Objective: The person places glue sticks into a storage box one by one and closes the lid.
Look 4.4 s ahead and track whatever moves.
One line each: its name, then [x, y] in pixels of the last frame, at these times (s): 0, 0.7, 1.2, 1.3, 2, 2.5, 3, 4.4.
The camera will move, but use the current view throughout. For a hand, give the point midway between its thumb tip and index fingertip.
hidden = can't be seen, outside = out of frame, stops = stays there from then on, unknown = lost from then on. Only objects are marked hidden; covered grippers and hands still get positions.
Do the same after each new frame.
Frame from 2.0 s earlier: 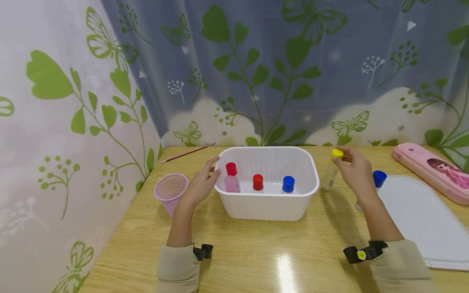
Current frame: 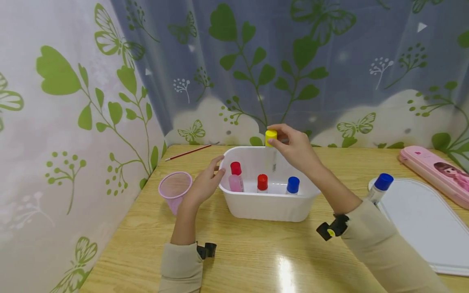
yellow-capped glue stick: [270, 151] [261, 167] [261, 172] stops
right hand: [267, 137] [257, 154] [258, 162] [258, 163] [257, 164] [257, 164] [269, 154] [375, 176]

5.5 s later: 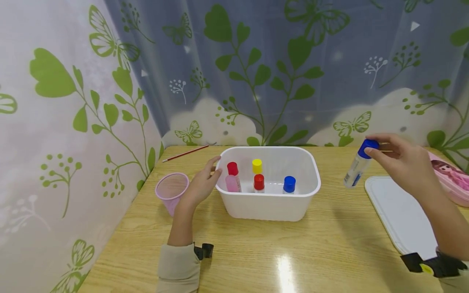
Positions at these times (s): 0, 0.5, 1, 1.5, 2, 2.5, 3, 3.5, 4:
blue-capped glue stick: [360, 164] [340, 145] [308, 140] [285, 154] [285, 166] [285, 173] stops
right hand: [360, 144] [340, 127] [307, 121] [282, 138] [281, 151] [281, 159] stops

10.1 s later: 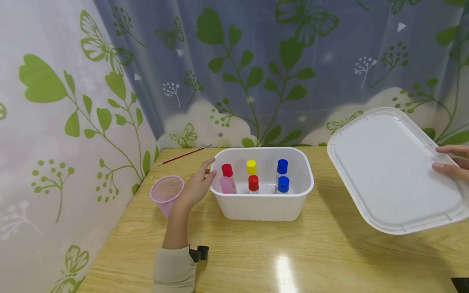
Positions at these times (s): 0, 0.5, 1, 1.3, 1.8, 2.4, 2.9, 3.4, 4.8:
white storage box lid: hidden [381, 147] [353, 134] [328, 132] [299, 139] [290, 146] [275, 150] [264, 155] [262, 167]

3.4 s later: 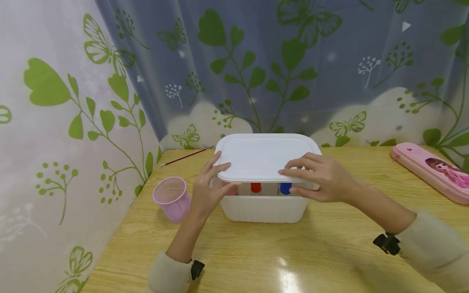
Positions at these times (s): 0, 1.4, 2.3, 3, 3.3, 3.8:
white storage box lid: [267, 157] [264, 169] stops
left hand: [235, 174] [223, 178] [224, 180] stops
right hand: [284, 176] [296, 148] [295, 152] stops

